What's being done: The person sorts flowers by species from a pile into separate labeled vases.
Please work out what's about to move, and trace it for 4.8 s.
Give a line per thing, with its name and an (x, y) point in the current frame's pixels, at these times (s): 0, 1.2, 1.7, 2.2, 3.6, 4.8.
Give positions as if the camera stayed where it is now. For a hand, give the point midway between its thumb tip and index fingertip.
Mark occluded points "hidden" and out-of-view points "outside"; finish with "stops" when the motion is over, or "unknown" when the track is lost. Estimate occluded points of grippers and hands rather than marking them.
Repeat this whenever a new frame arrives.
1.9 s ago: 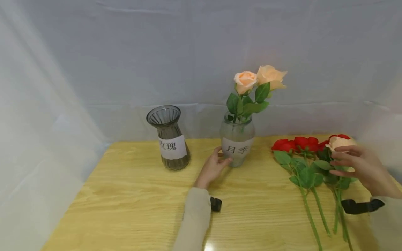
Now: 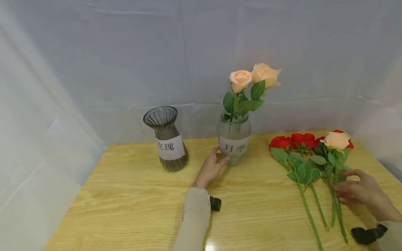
peach rose with stem: (335, 167) (341, 149) (346, 140) (347, 132) (337, 115) (331, 110)
right hand: (329, 179) (333, 161) (332, 153) (324, 146) (307, 131) (293, 122)

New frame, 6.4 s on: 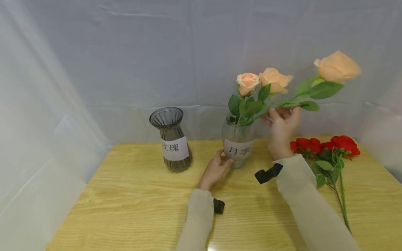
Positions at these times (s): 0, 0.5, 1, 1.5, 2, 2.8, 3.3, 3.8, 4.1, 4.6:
peach rose with stem: (304, 93) (288, 87) (277, 95) (278, 108) (266, 111) (256, 115) stops
left hand: (223, 153) (223, 153) (223, 152) (223, 152) (223, 153) (198, 157) (168, 161) (163, 159) (167, 159) (167, 159)
right hand: (268, 104) (255, 109) (248, 113) (255, 111) (247, 119) (272, 149) (298, 157) (307, 160) (307, 164) (307, 173)

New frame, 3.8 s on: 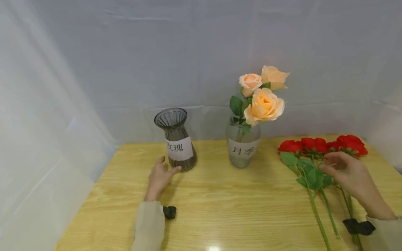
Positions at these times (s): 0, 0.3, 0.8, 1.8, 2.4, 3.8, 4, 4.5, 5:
red rose with stem: (305, 175) (305, 175) (305, 175) (305, 175) (304, 175) (308, 159) (308, 157) (307, 149) (312, 145)
right hand: (312, 160) (312, 163) (312, 173) (307, 197) (304, 198) (300, 184) (298, 182) (294, 175) (293, 170)

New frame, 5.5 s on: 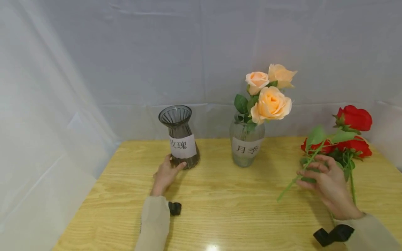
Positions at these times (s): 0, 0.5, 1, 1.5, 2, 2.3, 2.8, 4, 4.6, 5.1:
red rose with stem: (325, 142) (322, 139) (314, 138) (304, 137) (290, 136) (283, 136) (275, 135) (260, 129) (259, 121) (253, 118)
right hand: (299, 162) (292, 154) (281, 151) (270, 149) (259, 144) (251, 141) (242, 134) (218, 121) (215, 114) (209, 114)

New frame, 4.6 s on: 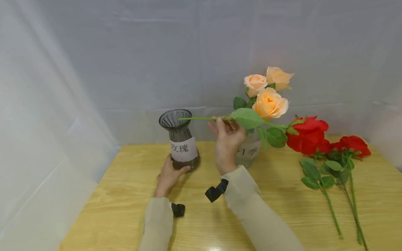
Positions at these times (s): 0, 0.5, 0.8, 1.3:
red rose with stem: (258, 123) (252, 120) (243, 110) (228, 89)
right hand: (214, 116) (208, 116) (202, 114) (193, 111)

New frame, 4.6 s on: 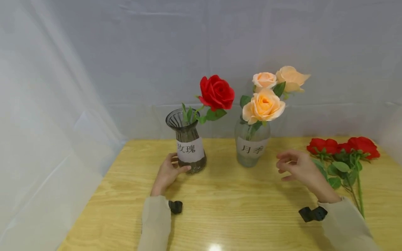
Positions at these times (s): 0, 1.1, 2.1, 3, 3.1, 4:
red rose with stem: (325, 172) (325, 172) (325, 175) (329, 167) (330, 165) (332, 153)
right hand: (268, 159) (318, 172) (322, 191) (323, 182) (324, 180) (322, 170)

